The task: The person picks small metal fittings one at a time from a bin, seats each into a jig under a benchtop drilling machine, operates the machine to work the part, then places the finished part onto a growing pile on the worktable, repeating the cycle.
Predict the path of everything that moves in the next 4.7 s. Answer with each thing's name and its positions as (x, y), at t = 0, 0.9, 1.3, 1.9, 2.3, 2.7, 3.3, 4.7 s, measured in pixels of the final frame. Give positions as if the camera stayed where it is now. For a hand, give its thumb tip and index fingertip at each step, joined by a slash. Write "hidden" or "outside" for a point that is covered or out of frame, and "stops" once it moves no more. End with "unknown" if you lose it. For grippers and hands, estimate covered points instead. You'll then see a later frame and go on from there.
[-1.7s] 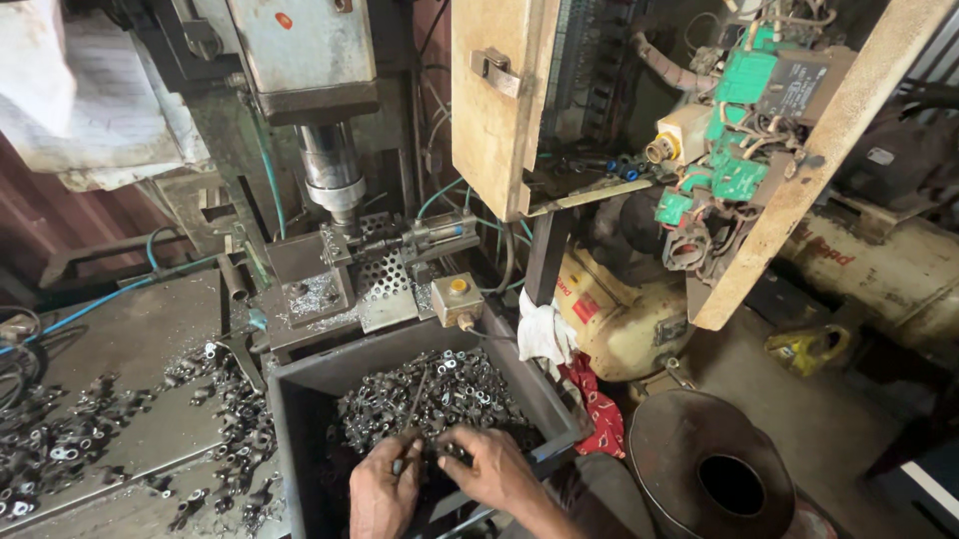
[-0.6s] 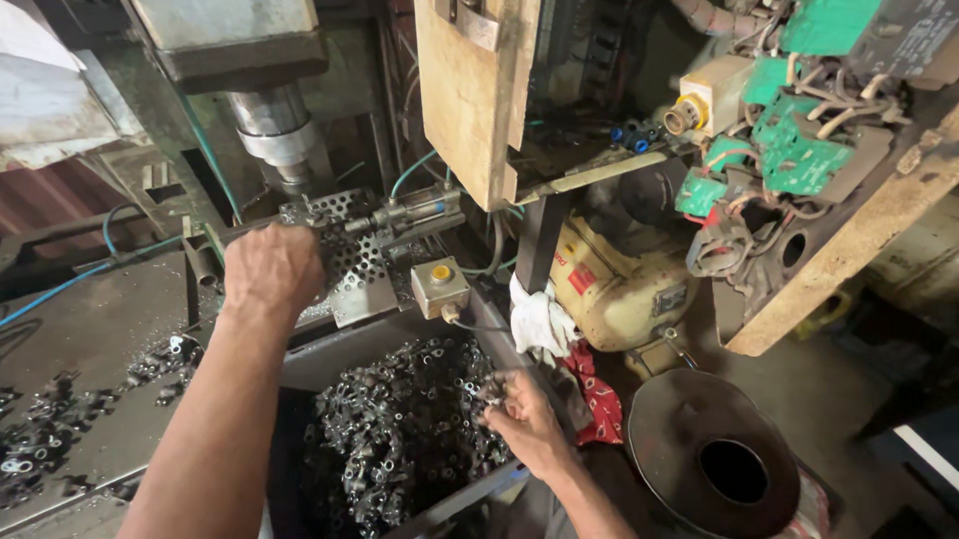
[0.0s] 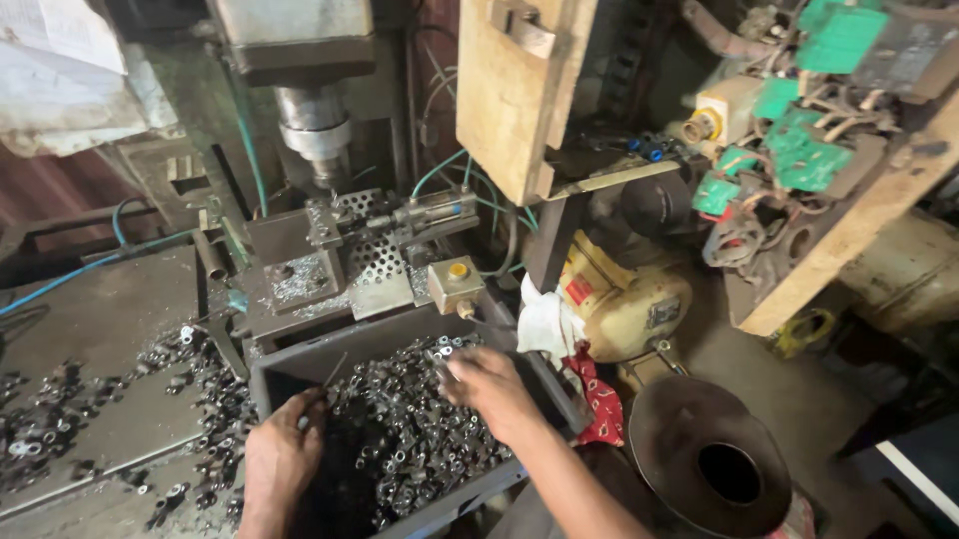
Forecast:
thin hand file with handle: (321, 392) (328, 389) (330, 382) (322, 377) (308, 369) (219, 465) (199, 471) (445, 397)
small metal fitting: (448, 358) (370, 239) (361, 229) (345, 226) stops
left hand: (318, 411)/(317, 395) (323, 420)/(320, 390) (323, 417)/(321, 390) (318, 412)/(317, 381) (310, 405)/(309, 380) (222, 446)/(219, 438) (232, 475)/(224, 475) (452, 426)/(449, 414)
right hand: (455, 361)/(452, 358) (384, 240)/(386, 236) (376, 226)/(375, 227) (451, 280)/(460, 256) (454, 356)/(466, 324) (441, 432)/(452, 416) (445, 434)/(455, 417) (462, 412)/(455, 398)

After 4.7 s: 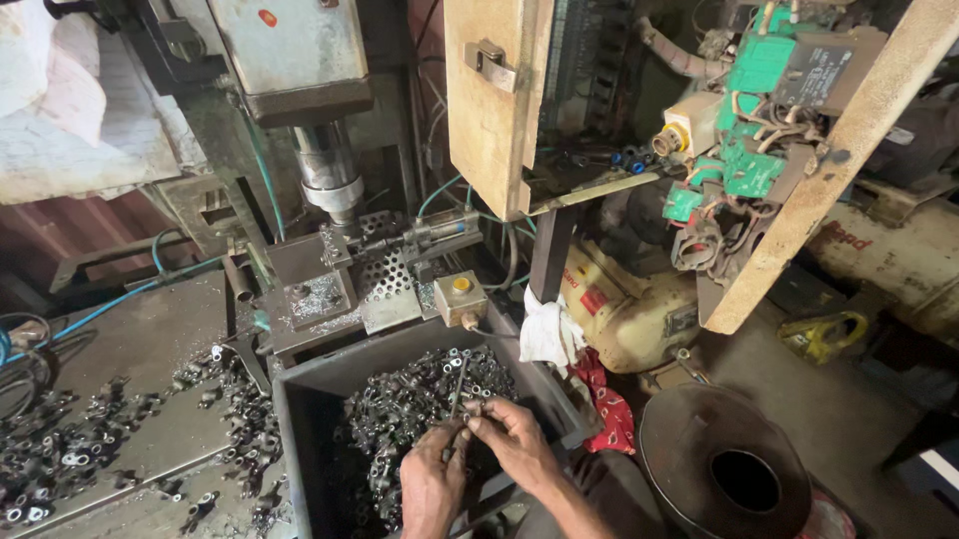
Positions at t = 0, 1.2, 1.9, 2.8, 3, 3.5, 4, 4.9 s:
thin hand file with handle: (456, 407) (328, 271) (320, 420) (349, 396) (352, 393) (345, 393) (318, 384) (254, 472)
small metal fitting: (472, 410) (525, 391) (518, 374) (373, 261) (368, 254) (358, 248) stops
left hand: (462, 436)/(460, 424) (317, 288)/(318, 282) (332, 406)/(329, 393) (343, 424)/(341, 403) (342, 422)/(341, 403) (338, 420)/(339, 395) (317, 419)/(319, 392) (276, 484)/(279, 448)
right hand: (473, 422)/(467, 408) (523, 397)/(521, 390) (519, 379)/(516, 371) (387, 251)/(388, 249) (381, 254)/(382, 248) (460, 296)/(464, 273) (456, 424)/(465, 386) (453, 456)/(462, 428)

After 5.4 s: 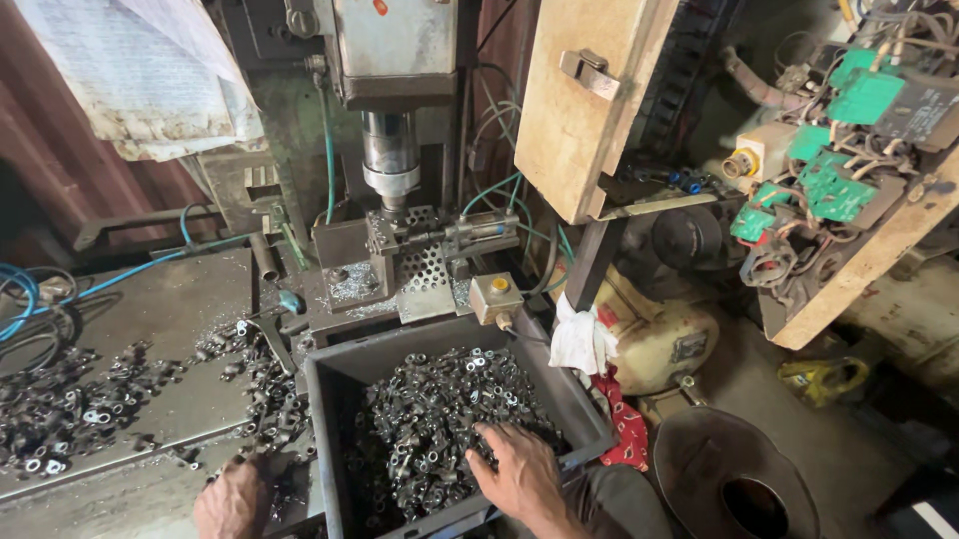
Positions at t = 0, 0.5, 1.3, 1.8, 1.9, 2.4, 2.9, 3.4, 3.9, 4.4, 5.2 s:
thin hand file with handle: (249, 457) (220, 448) (498, 397) (393, 372) (354, 343) (372, 246) (324, 308) (352, 389) (368, 386) (368, 382) (360, 378)
small metal fitting: hidden hidden (509, 420) (534, 400) (528, 405) (511, 407) (508, 415) (431, 298) (414, 251) (406, 239) (406, 239)
left hand: (260, 465)/(255, 464) (250, 462)/(239, 448) (499, 450)/(491, 420) (391, 389)/(389, 385) (370, 352)/(368, 350) (363, 249)/(352, 250) (350, 318)/(348, 318) (356, 398)/(351, 389) (365, 395)/(359, 389) (364, 395)/(359, 386) (359, 390)/(354, 379)
right hand: (471, 452)/(481, 426) (466, 452)/(476, 425) (503, 428)/(495, 414) (525, 409)/(519, 401) (518, 417)/(516, 404) (502, 432)/(502, 410) (505, 425)/(504, 419) (440, 304)/(436, 298) (421, 247)/(421, 246) (468, 294)/(476, 274) (474, 447)/(483, 414)

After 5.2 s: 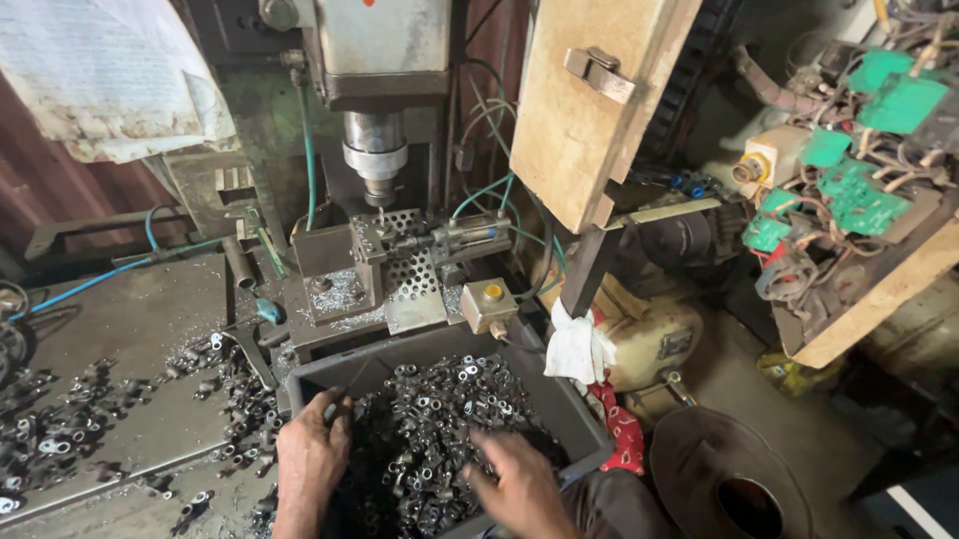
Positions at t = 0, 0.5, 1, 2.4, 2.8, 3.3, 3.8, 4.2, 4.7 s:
thin hand file with handle: (346, 391) (209, 467) (207, 483) (462, 426) (475, 433) (368, 263) (357, 300) (349, 327) (382, 253)
left hand: (345, 403)/(339, 392) (212, 448)/(202, 436) (224, 493)/(222, 478) (443, 501)/(457, 457) (447, 506)/(465, 455) (353, 282)/(349, 274) (362, 266)/(357, 270) (340, 337)/(339, 323) (368, 266)/(363, 265)
right hand: (469, 460)/(476, 425) (460, 477)/(466, 440) (462, 477)/(470, 444) (477, 467)/(468, 459) stops

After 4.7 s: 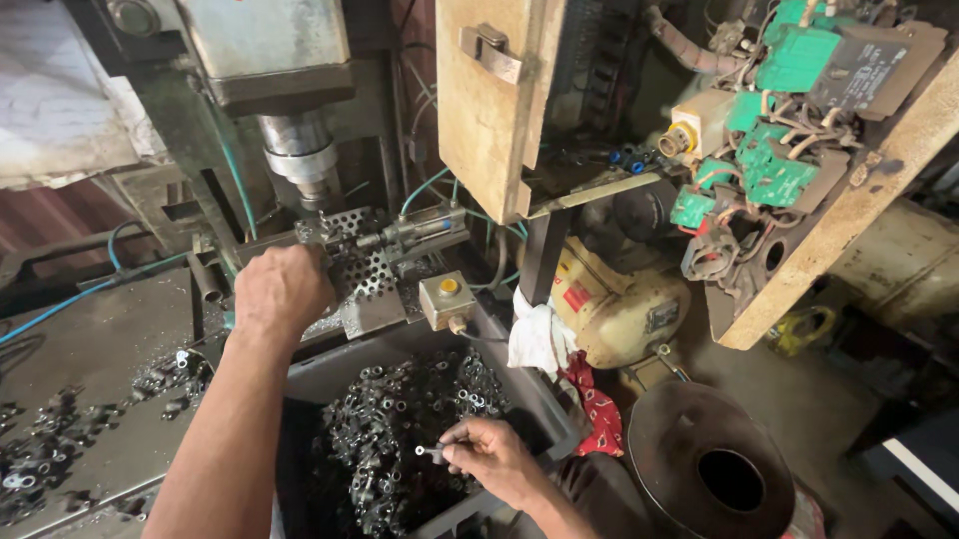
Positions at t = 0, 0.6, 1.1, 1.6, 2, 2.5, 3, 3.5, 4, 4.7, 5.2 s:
thin hand file with handle: (333, 255) (291, 305) (292, 341) (292, 375) (319, 403) (320, 400) (320, 400) (321, 398) (320, 399) (315, 391) (219, 444)
small metal fitting: (433, 451) (430, 451) (430, 453) (432, 447) (373, 318) (378, 278) (358, 260) (359, 252) (339, 246) stops
left hand: (319, 270)/(315, 269) (302, 305)/(304, 298) (326, 274)/(320, 272) (308, 375)/(306, 362) (316, 431)/(313, 411) (317, 432)/(316, 408) (318, 431)/(315, 406) (319, 431)/(317, 405) (320, 433)/(316, 403) (315, 428)/(315, 399) (231, 463)/(223, 437)
right hand: (448, 453)/(444, 447) (442, 452)/(438, 444) (445, 454)/(442, 448) (442, 446)/(438, 440) (386, 316)/(382, 315) (392, 274)/(394, 268) (377, 261)/(381, 256) (380, 251)/(380, 250) (388, 278)/(390, 261) (442, 374)/(450, 341) (431, 468)/(436, 436)

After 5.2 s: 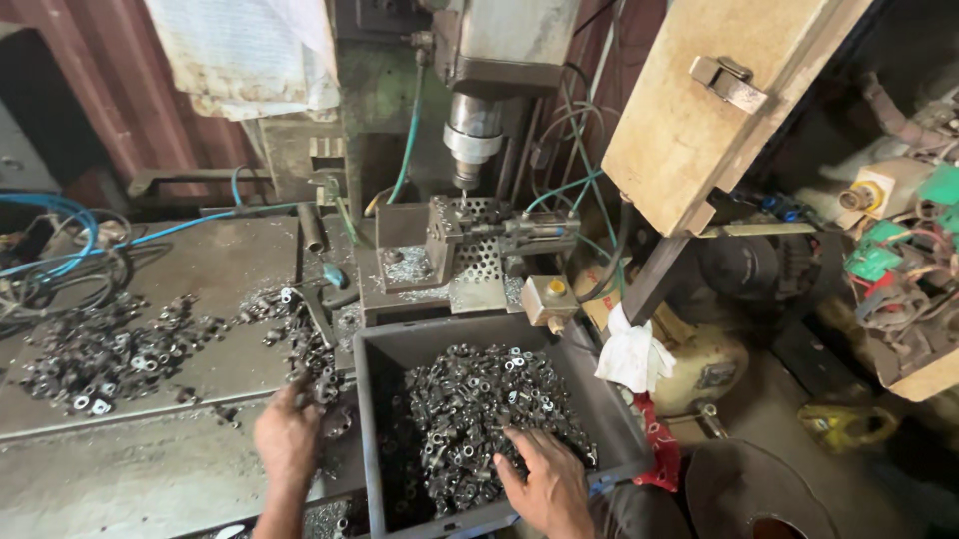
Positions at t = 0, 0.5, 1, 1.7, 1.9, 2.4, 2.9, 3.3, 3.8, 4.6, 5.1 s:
thin hand file with handle: (304, 382) (289, 404) (304, 418) (484, 436) (488, 435) (477, 431) (425, 306) (454, 232) (394, 356) (417, 363) (419, 358)
small metal fitting: hidden hidden hidden (510, 450) (515, 440) (554, 405) (538, 421) (526, 429) (521, 432) (474, 249) (473, 233)
left hand: (310, 402)/(308, 377) (284, 442)/(290, 428) (316, 423)/(310, 407) (503, 438)/(488, 437) (506, 437)/(493, 437) (485, 434)/(478, 414) (433, 310)/(437, 299) (436, 241)/(432, 245) (408, 356)/(406, 348) (412, 376)/(407, 364) (414, 374)/(411, 361)
right hand: (499, 456)/(508, 427) (499, 459)/(510, 433) (492, 453)/(503, 420) (506, 457)/(506, 429) (511, 451)/(512, 428) (553, 416)/(549, 396) (529, 438)/(530, 417) (526, 441)/(529, 433) (524, 441)/(525, 436) (483, 246)/(485, 247) (471, 261)/(475, 240)

